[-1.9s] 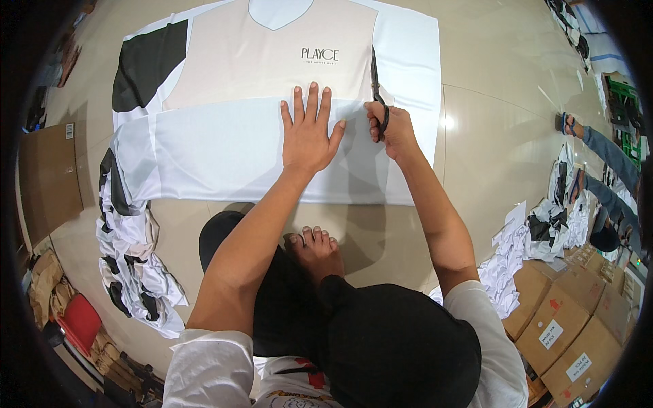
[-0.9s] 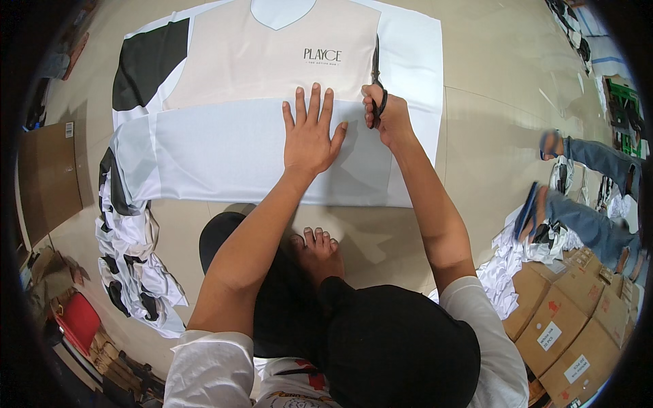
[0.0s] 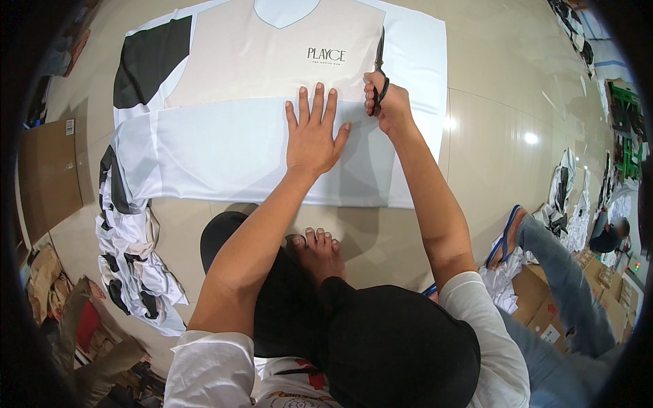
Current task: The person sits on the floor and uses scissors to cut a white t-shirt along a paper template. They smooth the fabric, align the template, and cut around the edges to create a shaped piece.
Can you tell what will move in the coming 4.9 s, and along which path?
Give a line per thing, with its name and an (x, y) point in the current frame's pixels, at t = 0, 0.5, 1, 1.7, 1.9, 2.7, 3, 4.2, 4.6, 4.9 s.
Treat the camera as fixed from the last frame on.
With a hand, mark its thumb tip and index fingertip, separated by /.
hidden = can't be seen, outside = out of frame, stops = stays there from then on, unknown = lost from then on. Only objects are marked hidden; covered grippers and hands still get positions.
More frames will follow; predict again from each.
black scissors: (379, 71) (378, 67) (378, 61) (379, 51) (378, 51) (380, 44) (384, 38) (440, 145) (559, 273) (446, 308)
white fabric offcut strip: (421, 87) (421, 87) (421, 87) (421, 87) (421, 87) (421, 87) (421, 87) (423, 157) (528, 284) (445, 289)
right hand: (367, 76)/(370, 87) (366, 70)/(368, 83) (364, 63)/(367, 75) (368, 51)/(368, 62) (365, 53)/(366, 62) (367, 45)/(370, 54) (372, 37)/(373, 47) (436, 147)/(450, 146) (305, 215)/(317, 196) (427, 287)/(436, 288)

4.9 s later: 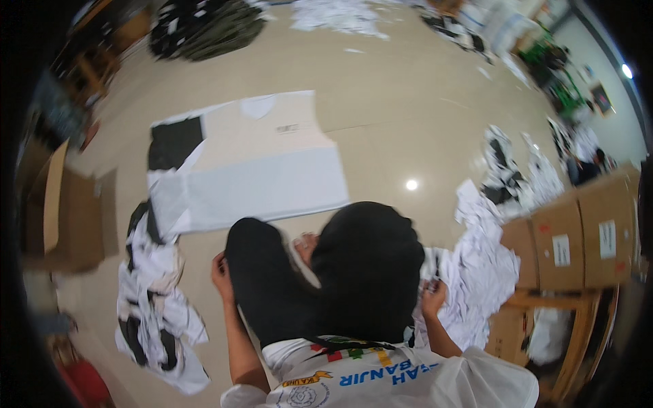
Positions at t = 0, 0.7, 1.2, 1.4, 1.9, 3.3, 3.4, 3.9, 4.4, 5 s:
black scissors: (436, 275) (449, 290) hidden hidden hidden hidden hidden (352, 240) stops
printed white t-shirt fabric: (245, 161) (245, 161) (245, 161) (245, 161) (245, 161) (256, 162) (270, 158) (269, 82) (285, 92) (300, 155)
white fabric offcut strip: (433, 271) (431, 300) (431, 300) (431, 300) hidden hidden hidden hidden hidden hidden
left hand: (220, 261)/(220, 255) (206, 240)/(206, 232) (236, 240)/(228, 230) (233, 240)/(222, 231) (236, 234)/(228, 229) (176, 204)/(178, 203) (178, 197)/(180, 203) (120, 82)/(122, 88) (148, 137)/(151, 150) (218, 229)/(222, 239)
right hand: (421, 285)/(430, 284) (435, 307)/(443, 302) (369, 273)/(372, 272) (347, 258)/(346, 251) (293, 250)/(300, 241) (402, 181)/(400, 177) (411, 167)/(409, 166) (448, 33)/(445, 33) (447, 96)/(444, 95) (421, 171)/(422, 169)

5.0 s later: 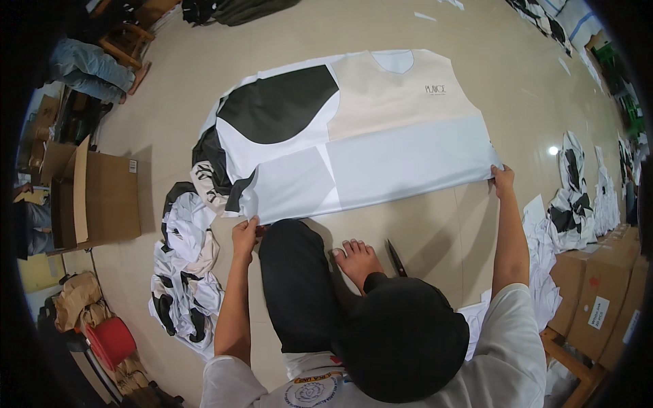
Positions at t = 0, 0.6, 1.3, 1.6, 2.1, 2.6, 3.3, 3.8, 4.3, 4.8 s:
printed white t-shirt fabric: (352, 138) (368, 151) (365, 151) (364, 150) (364, 148) (363, 148) (363, 145) (360, 148) (350, 151) (338, 153)
left hand: (255, 216)/(261, 226) (278, 187)/(272, 178) (291, 173)/(285, 169) (292, 163)/(286, 162) (294, 162)/(287, 161) (294, 161)/(286, 161) (293, 160)/(286, 159) (319, 168)/(315, 146) (343, 171)/(334, 149) (344, 171)/(335, 149)
right hand: (491, 166)/(492, 162) (483, 149)/(479, 138) (495, 154)/(498, 153) (493, 150)/(496, 149) (494, 146)/(496, 145) (494, 146)/(497, 145) (476, 161)/(481, 153) (411, 243)/(420, 228) (360, 195)/(377, 171) (361, 197)/(378, 171)

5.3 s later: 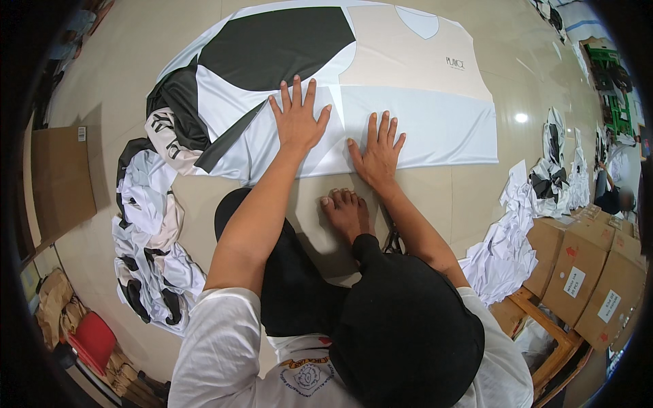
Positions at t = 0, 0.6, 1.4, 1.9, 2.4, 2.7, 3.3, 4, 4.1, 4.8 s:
black scissors: (392, 233) (392, 233) (387, 221) (365, 224) (354, 209) (350, 202) (351, 201) (351, 199) (351, 197) (349, 189)
printed white t-shirt fabric: (342, 90) (345, 88) (339, 114) stops
left hand: (327, 107)/(311, 81) (326, 108)/(309, 81) (324, 119)/(303, 93) unknown
right hand: (352, 142)/(376, 116) (357, 143)/(381, 118) (390, 250)/(398, 240) (361, 238)/(364, 250) (348, 221)/(352, 237) (344, 217)/(348, 231) (343, 215)/(347, 229) (344, 215)/(347, 228) (344, 212)/(347, 226) (340, 204)/(346, 218)

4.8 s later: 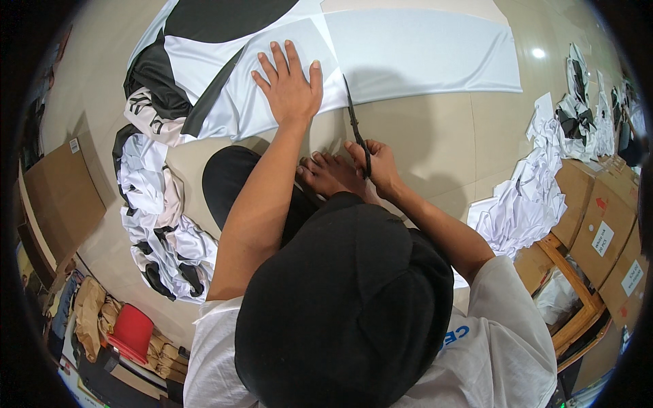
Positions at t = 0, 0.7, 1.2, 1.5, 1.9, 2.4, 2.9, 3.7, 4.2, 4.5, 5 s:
black scissors: (355, 124) (356, 124) (353, 114) (353, 114) (353, 115) (352, 110) (349, 99) (349, 92) (348, 87) (348, 89) (344, 78)
right hand: (347, 143)/(355, 158) (350, 144)/(356, 158) (344, 131)/(353, 147) (344, 133)/(353, 147) (344, 136)/(353, 148) (346, 129)/(353, 142) (341, 116)/(351, 131) (342, 111)/(352, 125) (339, 105)/(350, 119) (340, 108)/(350, 121) (337, 94)/(349, 110)

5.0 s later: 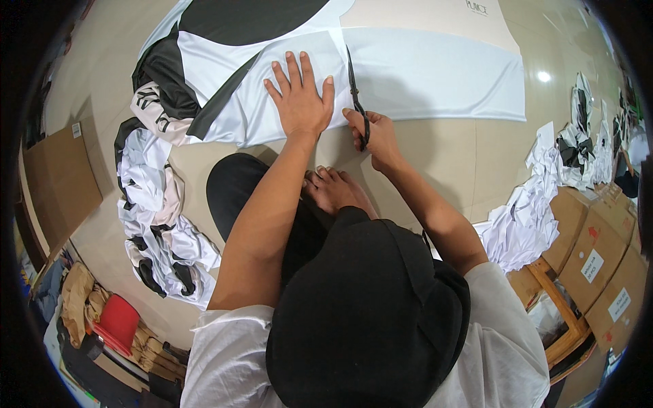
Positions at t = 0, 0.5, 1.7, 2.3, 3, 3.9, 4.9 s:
black scissors: (355, 96) (356, 92) (352, 80) (351, 73) (351, 66) (351, 62) (468, 75)
printed white t-shirt fabric: (336, 49) (336, 49) (336, 49) (336, 49) (336, 49) (336, 49) (349, 33)
right hand: (347, 111)/(357, 128) (347, 107)/(355, 123) (343, 93)/(350, 107) (341, 85)/(348, 98) (341, 78)/(348, 91) (339, 73)/(350, 86) (443, 81)/(471, 91)

